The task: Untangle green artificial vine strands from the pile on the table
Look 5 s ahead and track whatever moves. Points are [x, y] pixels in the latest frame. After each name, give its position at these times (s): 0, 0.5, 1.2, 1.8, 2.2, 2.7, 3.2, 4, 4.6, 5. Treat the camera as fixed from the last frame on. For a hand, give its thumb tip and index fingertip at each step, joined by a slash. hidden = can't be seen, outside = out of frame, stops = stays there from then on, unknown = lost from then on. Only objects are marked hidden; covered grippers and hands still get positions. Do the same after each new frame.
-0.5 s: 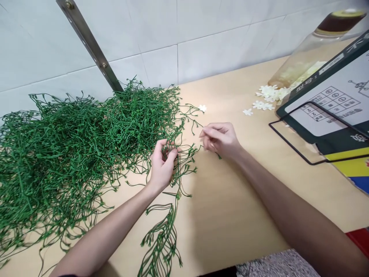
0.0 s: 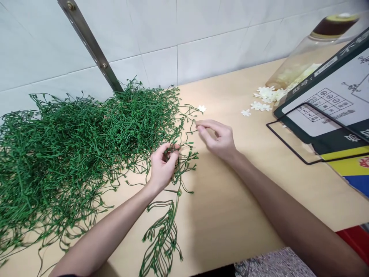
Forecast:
left hand: [178, 152]/[178, 149] [179, 151]/[179, 150] [185, 152]/[178, 151] [184, 157]/[182, 158] [185, 156]/[182, 157] [183, 149]/[174, 152] [178, 147]/[172, 146] [185, 151]/[178, 148] [182, 150]/[176, 149] [185, 149]/[178, 150]
right hand: [198, 129]/[193, 130] [185, 148]/[185, 147] [187, 149]/[184, 150] [188, 155]/[184, 156] [187, 154]/[184, 159] [190, 151]/[187, 159] [190, 142]/[186, 142] [194, 136]/[188, 143] [183, 157]/[187, 152] [183, 152]/[184, 148]

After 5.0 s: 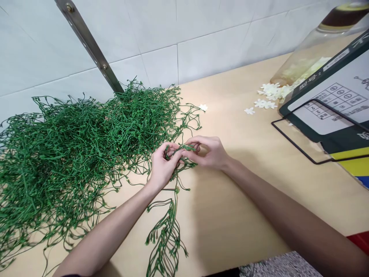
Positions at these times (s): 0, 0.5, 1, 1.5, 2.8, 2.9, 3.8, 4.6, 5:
left hand: [186, 149]/[179, 149] [185, 146]/[177, 147] [171, 141]/[181, 152] [187, 151]/[178, 142] [192, 158]/[185, 150] [193, 158]/[184, 147] [194, 159]/[185, 158] [190, 157]/[190, 158] [190, 157]/[190, 160]
right hand: [184, 152]/[185, 148] [186, 143]/[188, 143] [187, 141]/[189, 140] [188, 144]/[190, 143] [187, 160]/[192, 150] [189, 160]/[193, 149] [188, 158]/[193, 156] [194, 156]/[197, 160] [192, 158]/[199, 161]

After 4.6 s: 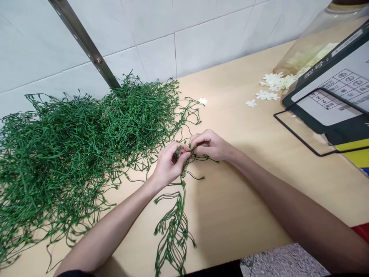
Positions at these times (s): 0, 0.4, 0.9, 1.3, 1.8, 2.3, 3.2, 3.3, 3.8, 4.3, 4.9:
left hand: [190, 153]/[190, 154] [189, 153]/[190, 156] [180, 142]/[176, 143] [186, 144]/[180, 145] [183, 146]/[181, 147] [185, 147]/[183, 146] [187, 147]/[184, 149] [188, 147]/[184, 149] [188, 149]/[185, 150] [184, 144]/[179, 145] [183, 145]/[176, 144]
right hand: [193, 151]/[197, 156] [191, 154]/[199, 157] [194, 140]/[189, 137] [198, 125]/[198, 128] [185, 147]/[188, 148] [188, 145]/[188, 146] [187, 147]/[186, 148] [188, 146]/[186, 148] [188, 145]/[188, 151] [193, 139]/[187, 139] [189, 140]/[184, 141]

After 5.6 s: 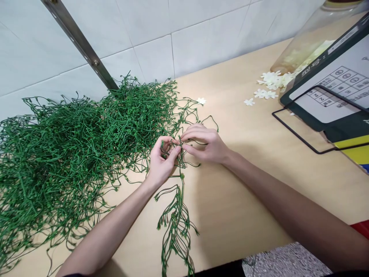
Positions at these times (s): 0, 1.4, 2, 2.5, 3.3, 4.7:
left hand: [183, 146]/[175, 145] [183, 148]/[180, 141] [183, 147]/[181, 147] [185, 148]/[184, 147] [185, 151]/[186, 152] [182, 144]/[179, 146]
right hand: [184, 146]/[182, 144] [185, 147]/[185, 148] [186, 148]/[186, 150] [188, 149]/[189, 153] [187, 151]/[191, 155] [187, 145]/[185, 147]

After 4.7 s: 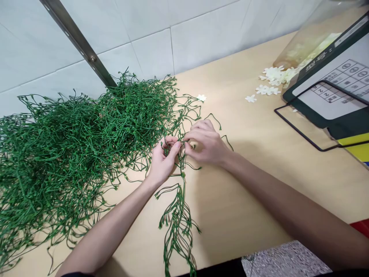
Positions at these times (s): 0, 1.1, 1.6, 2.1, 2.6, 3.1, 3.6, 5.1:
green artificial vine strand: [183, 192] [183, 191] [184, 192] [183, 191] [182, 191] [182, 184] [180, 187] [177, 184]
left hand: [182, 142]/[179, 143] [180, 140]/[174, 140] [189, 146]/[184, 142] [185, 142]/[182, 141] [183, 142]/[181, 143] [175, 138]/[174, 140] [177, 138]/[167, 135] [187, 147]/[180, 146]
right hand: [187, 143]/[185, 144] [192, 138]/[186, 138] [186, 139]/[187, 143] [188, 139]/[185, 132] [186, 135]/[188, 135] [186, 130]/[193, 130] [191, 143]/[202, 141] [203, 111]/[192, 142]

